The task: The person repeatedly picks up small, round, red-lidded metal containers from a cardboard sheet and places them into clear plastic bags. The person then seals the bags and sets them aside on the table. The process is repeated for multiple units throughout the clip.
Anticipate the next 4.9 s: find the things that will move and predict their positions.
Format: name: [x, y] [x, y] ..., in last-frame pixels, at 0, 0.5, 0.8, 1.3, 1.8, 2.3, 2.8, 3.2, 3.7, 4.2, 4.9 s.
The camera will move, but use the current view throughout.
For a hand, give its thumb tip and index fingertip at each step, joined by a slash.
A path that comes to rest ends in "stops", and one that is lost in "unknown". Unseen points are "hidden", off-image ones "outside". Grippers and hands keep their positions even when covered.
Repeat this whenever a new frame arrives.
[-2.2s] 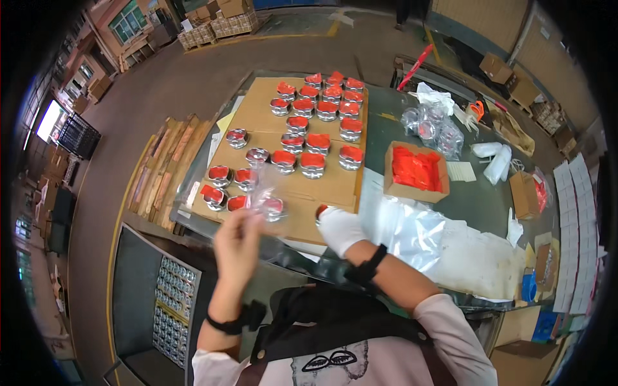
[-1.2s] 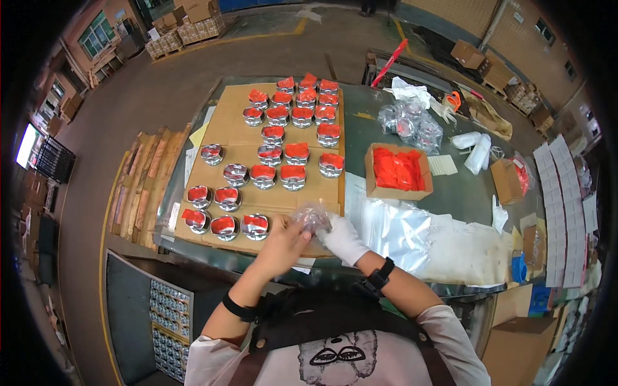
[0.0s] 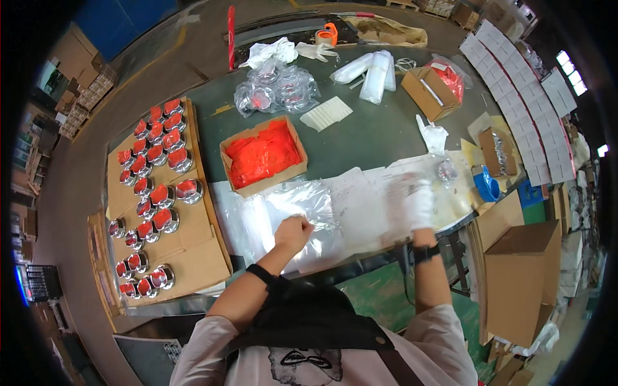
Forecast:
metal piston with red insert: [162, 277] [162, 277] [162, 270] [181, 249] [166, 257] [179, 268] [182, 255] [427, 199] [442, 183] stops
metal piston with red insert: [189, 191] [189, 191] [189, 191] [189, 191] [189, 191] [189, 191] [189, 191] [189, 191] [189, 191] [209, 182] [179, 248]
clear plastic bag: [295, 217] [229, 258] [117, 328] [183, 250] [161, 256] [177, 265] [182, 254] [424, 195] [441, 182] stops
clear plastic bag: hidden hidden hidden hidden hidden hidden hidden [304, 218] [275, 213] [144, 253] [169, 256]
left hand: [314, 228]/[305, 230] [225, 259]/[223, 244] [113, 334]/[114, 331] [198, 246]/[204, 243] [160, 254]/[169, 246] [197, 270]/[194, 266] [188, 268]/[183, 252] [312, 228]/[304, 227] [268, 232]/[260, 218] [146, 262]/[146, 261] [175, 267]/[181, 259]
right hand: [404, 180]/[409, 176] [212, 236]/[225, 251] [168, 278]/[171, 273] [189, 259]/[184, 246] [166, 258]/[170, 257] [194, 271]/[177, 261] [194, 258]/[194, 253] [424, 191]/[427, 192] [284, 224]/[289, 225] [209, 182]/[215, 177] [179, 244]/[181, 247]

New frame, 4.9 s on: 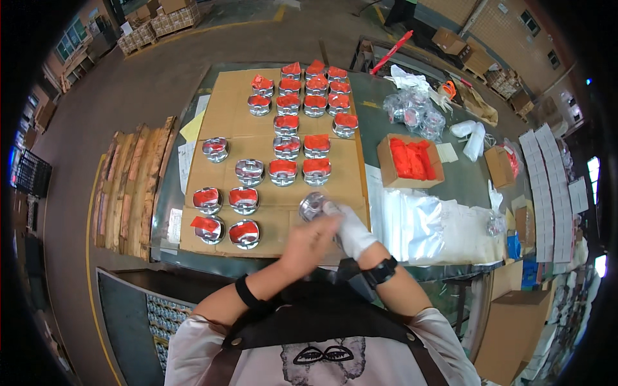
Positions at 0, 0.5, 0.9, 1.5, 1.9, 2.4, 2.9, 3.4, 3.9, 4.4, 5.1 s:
metal piston with red insert: [314, 207] [303, 205] [296, 204] [485, 233] [487, 225] stops
metal piston with red insert: [317, 171] [317, 171] [317, 171] [317, 171] [317, 171] [317, 171] [327, 180] [314, 221] [314, 209] [311, 212] [503, 230]
clear plastic bag: [316, 210] [305, 204] [297, 202] [485, 231] [487, 223] stops
clear plastic bag: hidden hidden hidden [408, 224] [420, 215] [334, 190] [274, 187] [297, 204] [316, 209] [311, 210] [502, 228]
left hand: [330, 224]/[331, 219] [299, 222]/[296, 216] [297, 227]/[293, 214] [410, 232]/[401, 227] [406, 223]/[402, 221] [348, 229]/[336, 204] [298, 212]/[297, 202] [319, 226]/[322, 217] [312, 221]/[314, 207] [305, 240]/[298, 225] [415, 231]/[403, 225]
right hand: [324, 203]/[315, 207] [311, 220]/[304, 206] [302, 210]/[302, 208] [484, 232]/[482, 234] [435, 222]/[430, 223] [337, 221]/[345, 225] [332, 180]/[338, 174] [317, 235]/[323, 228] [320, 215]/[321, 209] [314, 222]/[311, 218] [497, 226]/[501, 224]

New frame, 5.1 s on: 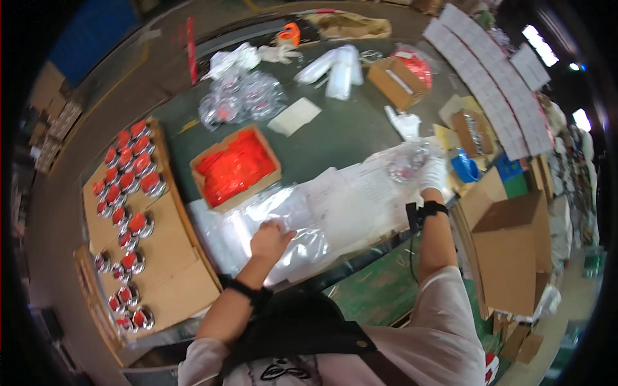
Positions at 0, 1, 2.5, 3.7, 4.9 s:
metal piston with red insert: [142, 317] [142, 317] [163, 285] [273, 220] hidden
clear plastic bag: [280, 227] [247, 253] [146, 295] [269, 219] hidden
left hand: [293, 232]/[278, 231] [243, 270]/[229, 249] [134, 283]/[141, 279] [190, 261]/[188, 249] [126, 308]/[126, 300]
right hand: [419, 160]/[424, 153] [270, 239]/[271, 237] [160, 318]/[156, 303] [268, 230]/[272, 223] [137, 258]/[144, 262]

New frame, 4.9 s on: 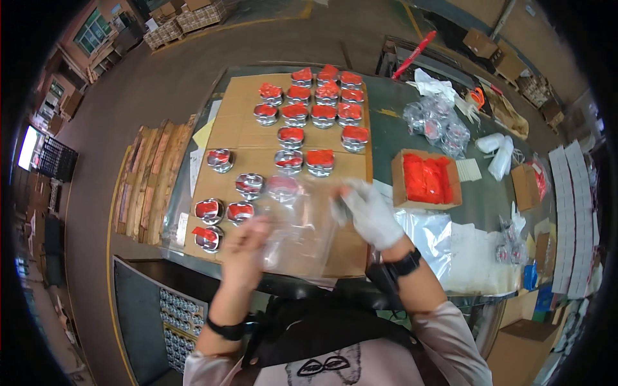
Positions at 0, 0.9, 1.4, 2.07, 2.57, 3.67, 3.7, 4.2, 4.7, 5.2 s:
metal piston with red insert: [320, 162] [316, 219] [303, 222] [388, 248] [500, 228] hidden hidden hidden hidden hidden
metal piston with red insert: [283, 188] [283, 188] [283, 188] [283, 188] [283, 188] [309, 194] [318, 194] [306, 229] [298, 223] [299, 214]
clear plastic bag: [297, 227] [313, 219] [307, 221] [393, 246] [501, 223] hidden hidden hidden hidden hidden
clear plastic bag: hidden hidden hidden hidden [417, 240] [252, 196] [268, 196] [300, 223] [306, 221] [299, 212]
left hand: [265, 226]/[271, 219] [320, 249]/[327, 246] [302, 238]/[301, 228] [371, 237]/[368, 217] [422, 250]/[413, 246] [269, 227]/[268, 222] [286, 228]/[284, 223] [324, 260]/[328, 248] [300, 237]/[302, 227] [300, 230]/[298, 217]
right hand: [338, 192]/[333, 199] [313, 217]/[307, 220] [317, 238]/[314, 222] [397, 253]/[392, 247] [497, 232]/[503, 229] [312, 194]/[313, 195] [322, 195]/[321, 198] [307, 226]/[304, 223] [311, 233]/[314, 222] [305, 219]/[304, 216]

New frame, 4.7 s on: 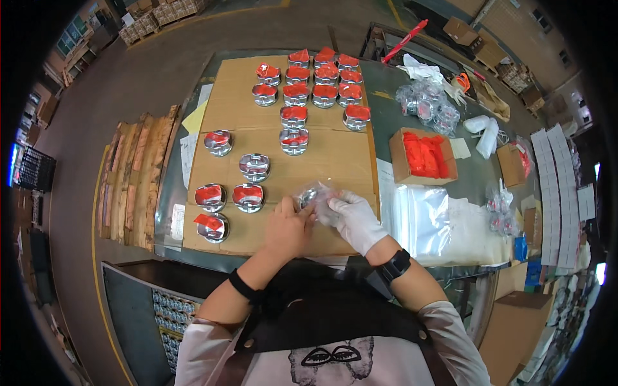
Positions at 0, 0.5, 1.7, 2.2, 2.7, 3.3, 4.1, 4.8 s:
metal piston with red insert: [248, 197] [248, 197] [248, 197] [250, 199] [320, 212] [314, 209] [318, 208] hidden
clear plastic bag: [317, 200] [307, 191] hidden hidden hidden hidden hidden hidden
clear plastic bag: hidden hidden [421, 211] [172, 236] [288, 207] [314, 206] [324, 205] hidden
left hand: [312, 218]/[312, 207] [310, 211]/[307, 198] [422, 223]/[414, 201] [171, 261]/[170, 251] [309, 205]/[309, 204] [299, 200]/[306, 195] [315, 220]/[311, 206] [418, 218]/[413, 216]
right hand: [324, 212]/[325, 201] [315, 198]/[314, 196] [407, 207]/[402, 212] [253, 205]/[257, 203] [328, 223]/[332, 214] [326, 219]/[330, 195] [336, 216]/[330, 208] [482, 213]/[480, 210]

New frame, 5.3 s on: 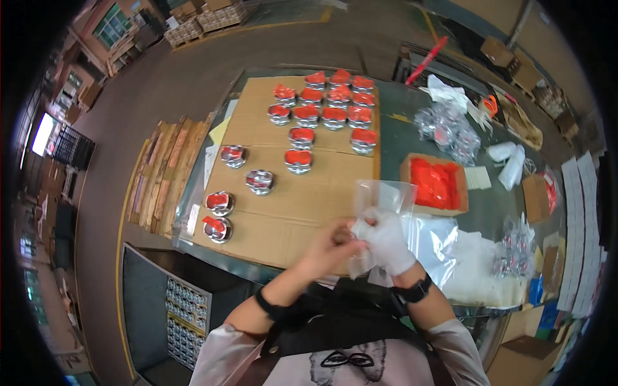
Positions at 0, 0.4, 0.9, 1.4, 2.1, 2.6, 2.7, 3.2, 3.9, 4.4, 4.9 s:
metal piston with red insert: [298, 161] [304, 161] [307, 236] [299, 217] [305, 223] [519, 267] [518, 260] hidden hidden hidden hidden
metal piston with red insert: [260, 181] [260, 181] [260, 181] [260, 181] [260, 181] [260, 181] [260, 181] [260, 181] [284, 179] [317, 238] [307, 217]
clear plastic bag: [382, 217] [231, 193] [291, 213] [297, 214] [306, 221] [521, 263] [519, 256] hidden hidden hidden hidden
clear plastic bag: hidden hidden hidden hidden hidden [428, 252] [421, 248] [414, 232] [257, 188] [292, 204] [310, 214]
left hand: [360, 238]/[359, 228] [228, 202]/[232, 199] [298, 213]/[301, 208] [277, 208]/[284, 205] [298, 228]/[298, 214] [433, 254]/[426, 248] [426, 251]/[419, 246] [402, 244]/[401, 235] [248, 206]/[248, 197] [310, 216]/[312, 210] [298, 214]/[302, 209]
right hand: [353, 218]/[360, 231] [303, 164]/[308, 164] [312, 245]/[312, 236] [311, 227]/[321, 208] [316, 226]/[319, 224] [515, 265]/[516, 265] [513, 254]/[514, 256] [396, 232]/[400, 239] [287, 180]/[294, 182] [316, 238]/[321, 226] [317, 228]/[329, 210]

